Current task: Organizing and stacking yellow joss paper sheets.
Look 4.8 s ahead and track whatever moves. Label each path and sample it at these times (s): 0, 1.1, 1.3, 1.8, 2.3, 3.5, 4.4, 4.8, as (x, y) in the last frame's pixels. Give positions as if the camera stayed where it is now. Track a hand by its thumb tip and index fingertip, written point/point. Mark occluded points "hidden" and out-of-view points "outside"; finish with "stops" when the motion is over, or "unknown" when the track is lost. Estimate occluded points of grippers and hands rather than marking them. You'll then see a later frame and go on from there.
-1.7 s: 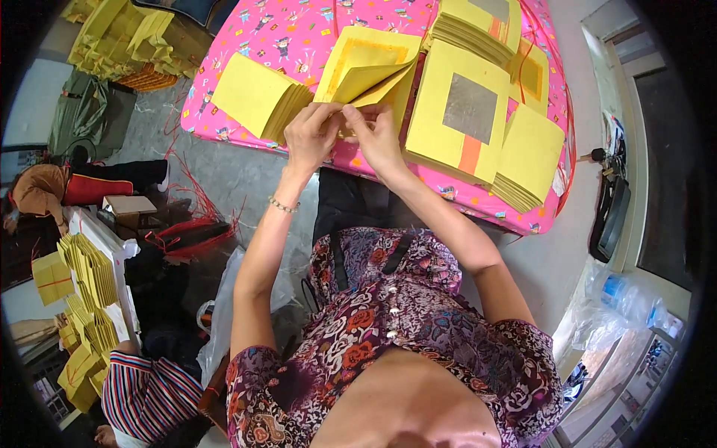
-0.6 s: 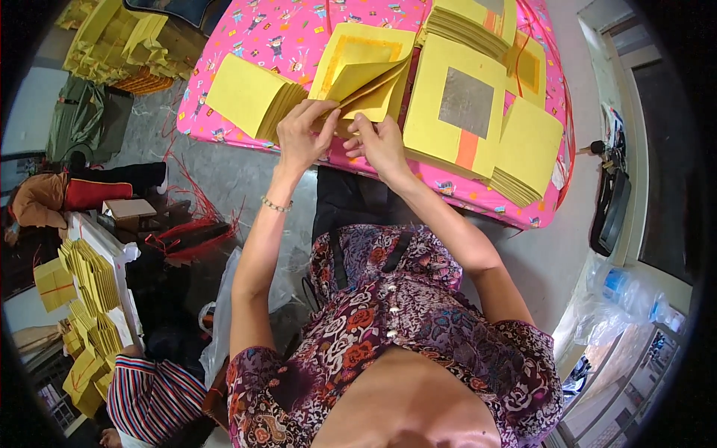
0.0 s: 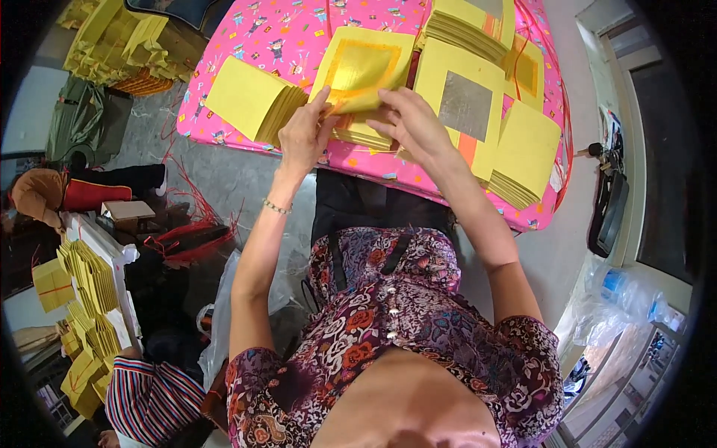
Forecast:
yellow joss paper sheets with gold foil: (362, 74) (339, 64) (341, 63) (348, 60) (393, 97) (386, 94) (386, 96) (380, 89)
left hand: (334, 118)/(329, 92) (301, 102)/(299, 90) (301, 102)/(291, 87) (308, 98)/(297, 76) (374, 108)/(372, 84) (364, 85)/(366, 68) (368, 91)/(364, 71) (363, 82)/(365, 70)
right hand: (385, 90)/(385, 90) (410, 28)/(401, 18) (409, 30)/(397, 22) (419, 20)/(404, 18) (373, 68)/(353, 64) (397, 89)/(395, 72) (396, 93)/(397, 70) (386, 77)/(384, 67)

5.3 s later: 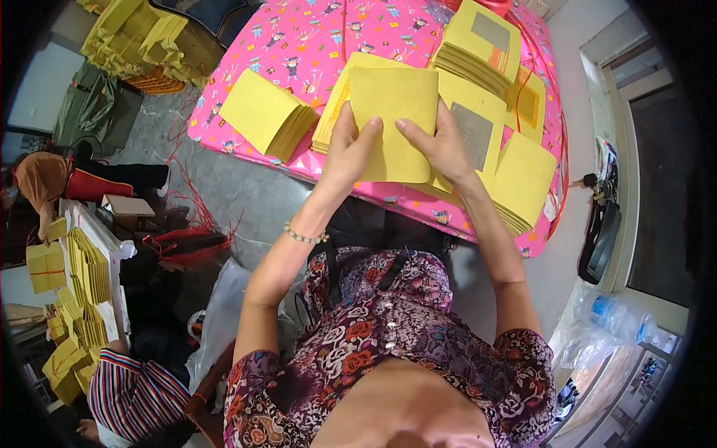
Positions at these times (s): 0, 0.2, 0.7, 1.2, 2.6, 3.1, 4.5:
yellow joss paper sheets with gold foil: (393, 121) (394, 125) (382, 139) (366, 143) (350, 121) (365, 150) (263, 106)
left hand: (380, 119)/(378, 96) (377, 124)/(373, 98) (365, 134)/(360, 105) (350, 135)/(348, 113) (335, 117)/(334, 101) (347, 145)/(344, 122) (253, 112)/(245, 112)
right hand: (400, 122)/(407, 92) (410, 119)/(412, 92) (418, 107)/(409, 105) (392, 136)/(387, 138) (386, 154)/(388, 164) (394, 115)/(394, 126) (281, 92)/(292, 87)

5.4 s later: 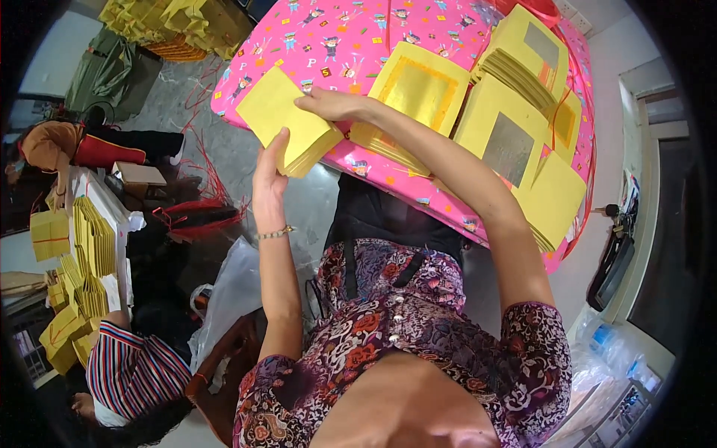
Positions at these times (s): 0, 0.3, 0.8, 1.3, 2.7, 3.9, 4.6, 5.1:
stack of folded yellow joss paper: (287, 121) (295, 112) (405, 90) (429, 87) (540, 145) (562, 151) (558, 193) (567, 191)
left hand: (281, 132)/(280, 127) (294, 134)/(284, 113) (384, 131)/(372, 98) (392, 133)/(369, 80) (414, 117)/(408, 82) (515, 108)/(512, 98) (535, 68)/(533, 84) (558, 142)/(552, 140)
right hand: (293, 100)/(306, 100) (310, 104)/(331, 77) (408, 133)/(418, 62) (401, 144)/(432, 59) (454, 129)/(479, 61) (545, 168)/(545, 140) (572, 178)/(558, 149) (589, 164)/(564, 148)

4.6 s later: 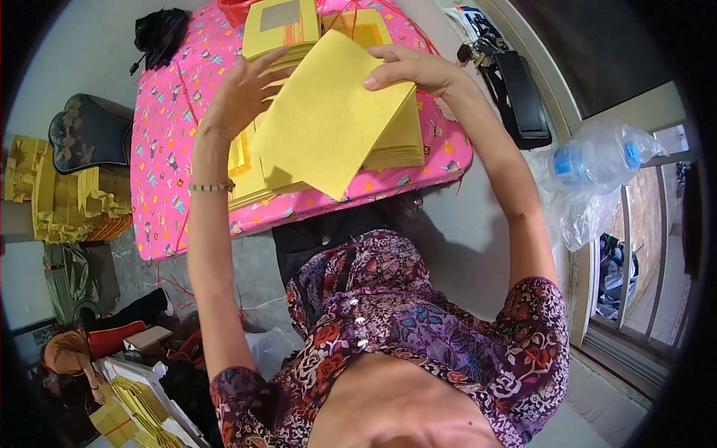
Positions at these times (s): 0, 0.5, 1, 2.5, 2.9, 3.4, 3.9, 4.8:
stack of folded yellow joss paper: (330, 114) (352, 100) (381, 96) (391, 106) (391, 108) (393, 111) (392, 113) (387, 109)
left hand: (246, 55)/(286, 53) (332, 70)/(344, 70) (364, 76)/(372, 81) (379, 82)/(382, 89) (383, 86)/(390, 92) (382, 87)/(392, 94) (379, 85)/(389, 93) (377, 84)/(384, 90)
right hand: (367, 80)/(353, 71) (384, 50)/(371, 61) (397, 68)/(391, 69) (409, 99)/(403, 100) (413, 92)/(399, 96) (440, 116)/(416, 106) (438, 103)/(417, 92) (427, 96)/(401, 93)

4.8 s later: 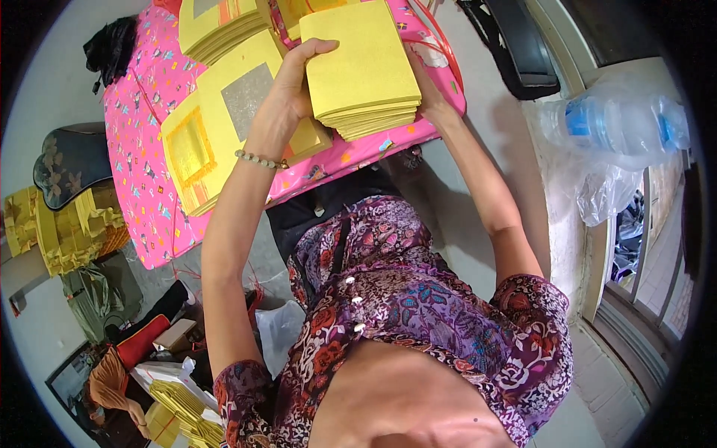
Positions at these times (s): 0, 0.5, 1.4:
left hand: (335, 39)/(349, 43) outside outside/(351, 15)
right hand: (404, 42)/(373, 42) (411, 143)/(407, 140) (374, 135)/(373, 131)

